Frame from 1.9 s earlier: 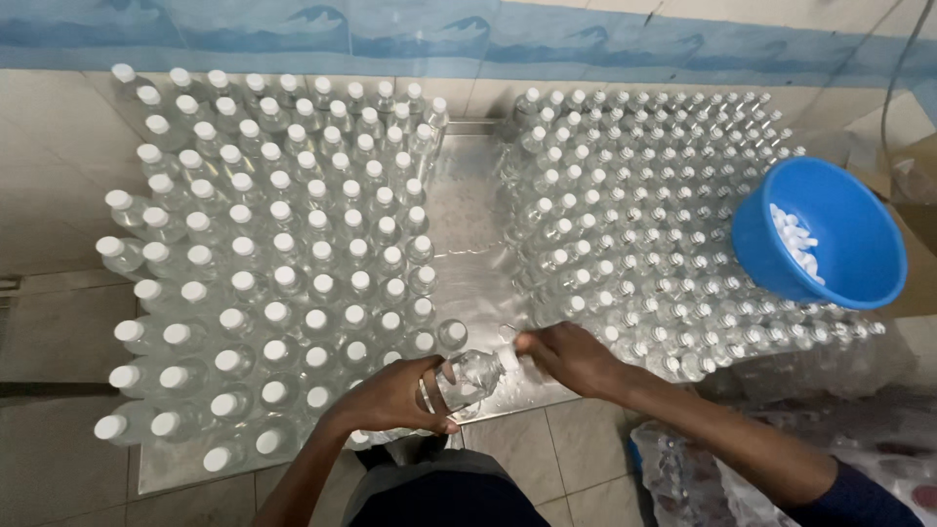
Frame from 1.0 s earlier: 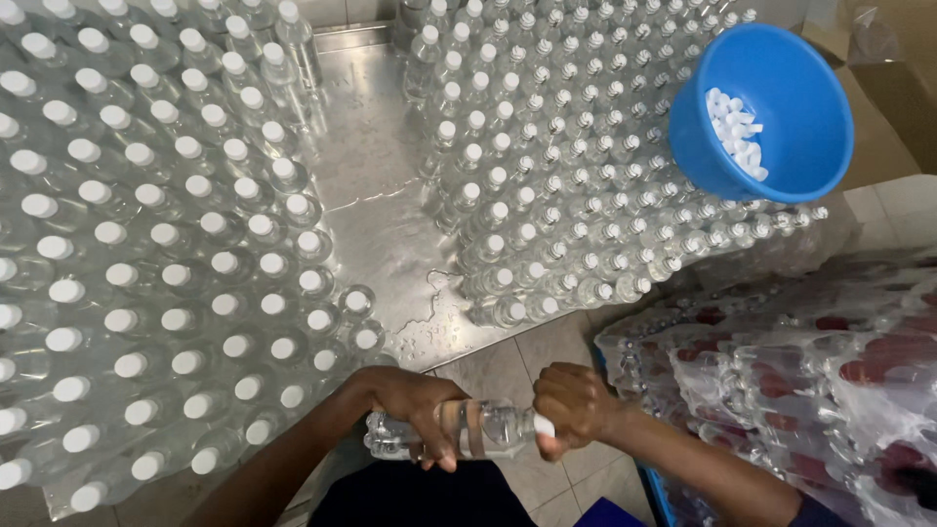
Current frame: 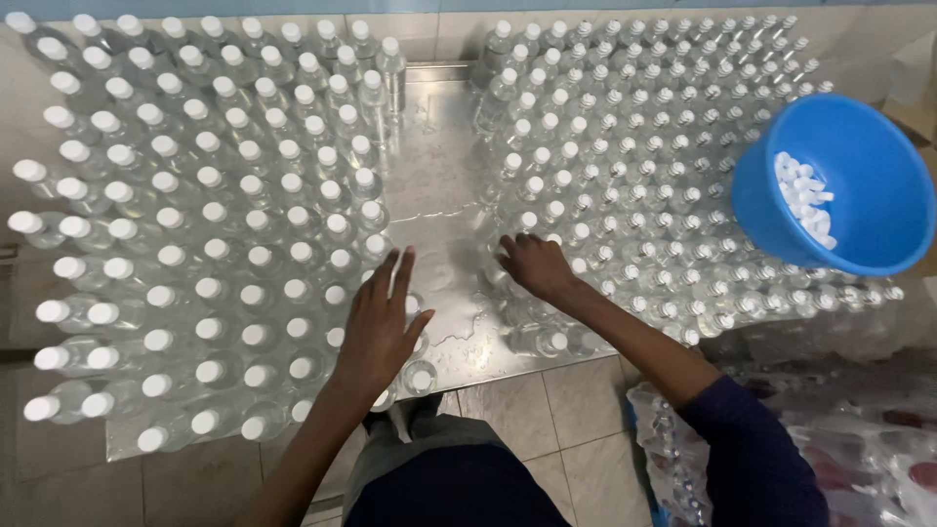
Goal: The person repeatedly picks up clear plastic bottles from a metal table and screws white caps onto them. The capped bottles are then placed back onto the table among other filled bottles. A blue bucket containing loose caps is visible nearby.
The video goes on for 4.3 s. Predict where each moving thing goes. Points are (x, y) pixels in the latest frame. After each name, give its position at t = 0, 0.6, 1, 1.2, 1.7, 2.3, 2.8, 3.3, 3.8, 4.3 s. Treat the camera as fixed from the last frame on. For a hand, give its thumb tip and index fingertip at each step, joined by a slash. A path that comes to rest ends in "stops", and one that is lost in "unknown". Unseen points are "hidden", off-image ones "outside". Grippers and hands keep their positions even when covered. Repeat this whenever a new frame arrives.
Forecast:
clear plastic bottle with white cap: hidden (397, 310) (371, 322) (337, 298) (256, 309) (289, 339) (378, 381) (468, 420) (501, 436) (508, 325)
left hand: (430, 314)/(407, 250) (335, 382)/(309, 340) (395, 392)/(343, 294) (377, 352)/(354, 279) (280, 312)/(282, 304) (308, 403)/(316, 335) (360, 446)/(394, 377) (454, 464)/(475, 400) (502, 468)/(528, 455) (505, 366)/(491, 304)
right hand: (502, 253)/(507, 243) (411, 316)/(394, 300) (387, 330)/(379, 299) (338, 271)/(330, 236) (375, 271)/(373, 258) (321, 299)/(305, 268) (429, 366)/(441, 339) (531, 397)/(551, 435) (587, 429)/(593, 448) (529, 303)/(529, 306)

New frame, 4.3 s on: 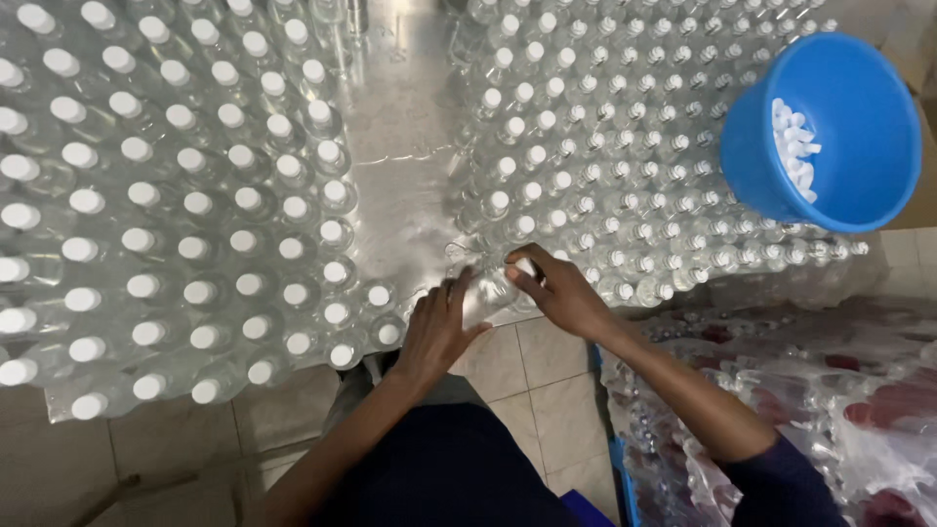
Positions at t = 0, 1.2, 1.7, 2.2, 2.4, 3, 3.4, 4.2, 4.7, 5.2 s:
clear plastic bottle with white cap: (381, 299) (379, 307) (346, 303) (231, 264) (231, 265) (271, 238) (333, 304) (438, 375) (462, 319) (444, 183)
right hand: (509, 271)/(509, 273) (375, 319)/(373, 296) (342, 318)/(335, 277) (291, 219)/(298, 204) (292, 231)/(300, 217) (287, 211)/(274, 179) (358, 293)/(387, 270) (516, 353)/(529, 351) (529, 283)/(539, 311) (472, 143)/(469, 147)

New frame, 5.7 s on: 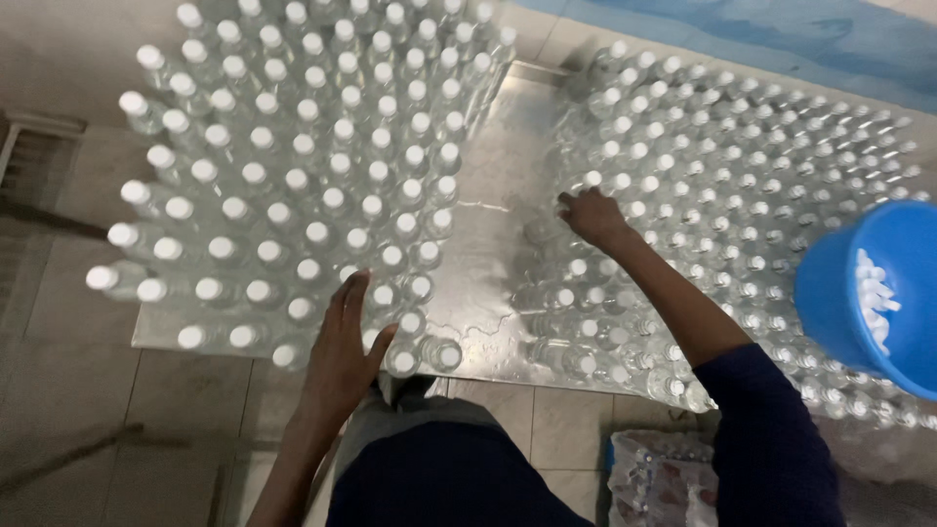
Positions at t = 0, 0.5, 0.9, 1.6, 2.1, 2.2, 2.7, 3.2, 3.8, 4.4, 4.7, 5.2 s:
clear plastic bottle with white cap: (442, 353) (439, 351) (455, 343) (324, 244) (322, 225) (329, 223) (408, 313) (465, 361) (499, 420) (527, 364) (528, 333) hidden
left hand: (396, 322)/(367, 268) (390, 344)/(389, 292) (450, 395)/(453, 293) (324, 240)/(337, 236) (325, 222)/(331, 216) (337, 232)/(337, 217) (386, 374)/(416, 321) (439, 407)/(470, 373) (527, 412)/(529, 401) (522, 388)/(548, 344) (494, 367)/(492, 312) (330, 352)/(332, 328)
right hand: (560, 212)/(562, 198) (440, 364)/(442, 347) (465, 356)/(470, 330) (464, 243)/(455, 236) (447, 271)/(440, 273) (448, 271)/(441, 268) (452, 313)/(454, 276) (511, 389)/(524, 342) (558, 438)/(571, 471) (576, 378)/(577, 366) (534, 338)/(541, 322) (382, 387)/(397, 344)

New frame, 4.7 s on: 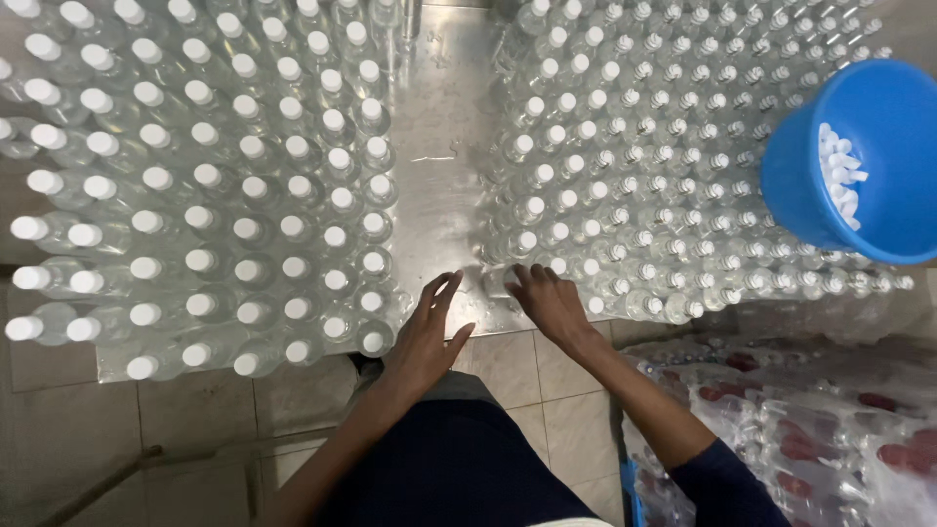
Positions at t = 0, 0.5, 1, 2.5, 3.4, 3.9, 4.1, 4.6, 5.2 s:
clear plastic bottle with white cap: (375, 338) (375, 338) (394, 342) (342, 269) (414, 380) (458, 396) (474, 381) (520, 382) (506, 309)
left hand: (470, 327)/(457, 273) (296, 349)/(290, 326) (388, 418)/(374, 293) (320, 355)/(337, 261) (388, 421)/(443, 376) (443, 422)/(485, 416) (482, 422)/(511, 363) (533, 383)/(563, 371) (498, 333)/(479, 300)
right hand: (510, 287)/(515, 270) (364, 369)/(370, 324) (364, 357)/(374, 322) (375, 278)/(355, 223) (490, 391)/(505, 373) (541, 420)/(550, 390) (561, 367)/(552, 386) (573, 382)/(564, 411) (504, 326)/(527, 305)

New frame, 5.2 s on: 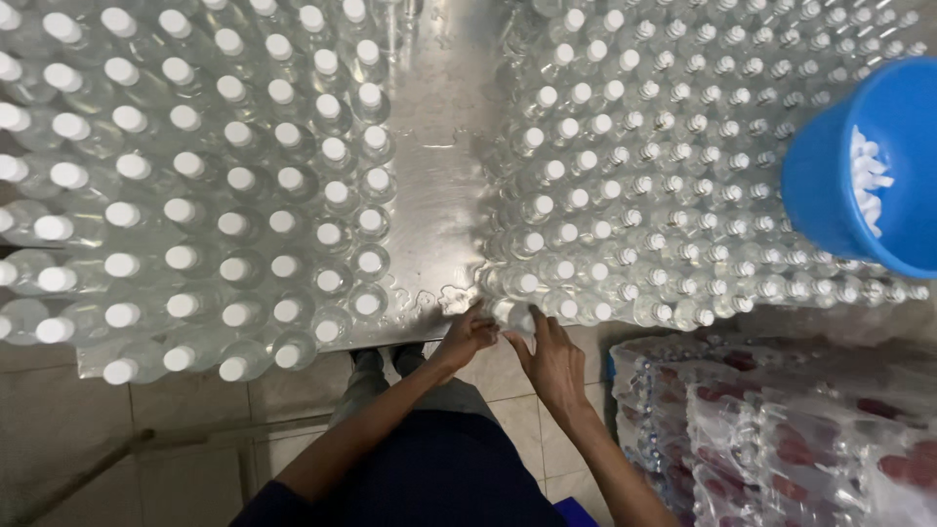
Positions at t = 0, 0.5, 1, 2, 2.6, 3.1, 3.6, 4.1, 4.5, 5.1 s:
clear plastic bottle with white cap: (369, 302) (369, 302) (379, 321) (252, 225) (323, 333) (370, 327) (370, 389) (417, 357) (423, 405) (469, 302)
left hand: (499, 337)/(479, 301) (407, 383)/(411, 372) (387, 393)/(339, 292) (258, 256)/(271, 213) (293, 412)/(333, 329) (353, 392)/(370, 318) (315, 455)/(379, 381) (402, 396)/(418, 334) (389, 475)/(451, 397) (458, 348)/(452, 282)
right hand: (507, 333)/(531, 312) (378, 333)/(376, 288) (375, 356)/(382, 283) (358, 293)/(362, 259) (358, 352)/(358, 311) (406, 289)/(459, 351) (428, 413)/(444, 374) (475, 329)/(465, 338) (487, 429)/(506, 377) (506, 258)/(527, 307)

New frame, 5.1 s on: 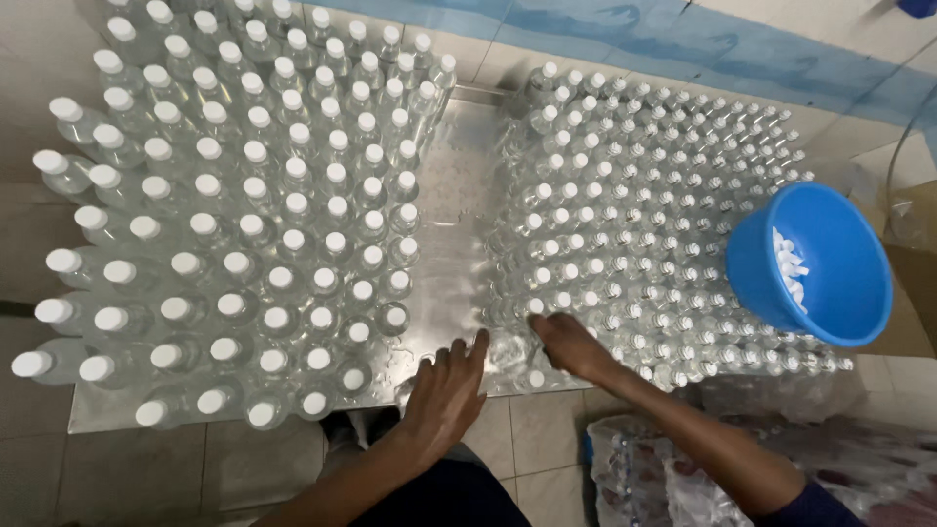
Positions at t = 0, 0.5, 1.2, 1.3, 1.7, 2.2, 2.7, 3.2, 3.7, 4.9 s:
clear plastic bottle with white cap: (490, 356) (501, 273) hidden hidden hidden hidden hidden hidden hidden hidden
clear plastic bottle with white cap: (392, 319) (392, 319) (394, 327) (395, 329) (418, 318) (329, 293) (345, 287) (411, 368) (417, 404) (482, 336)
left hand: (480, 397)/(480, 336) (465, 360)/(441, 292) (369, 379)/(352, 340) (380, 382)/(359, 336) (446, 372)/(432, 320) (336, 298)/(343, 294) (375, 344)/(354, 300) (415, 435)/(411, 373) (398, 458)/(420, 414) (470, 317)/(477, 304)
right hand: (527, 316)/(545, 357) (503, 257)/(505, 249) (390, 339)/(389, 317) (395, 342)/(395, 319) (403, 294)/(405, 272) (442, 308)/(436, 296) (424, 327)/(422, 293) (467, 358)/(473, 326) (482, 408)/(479, 360) (534, 296)/(534, 310)

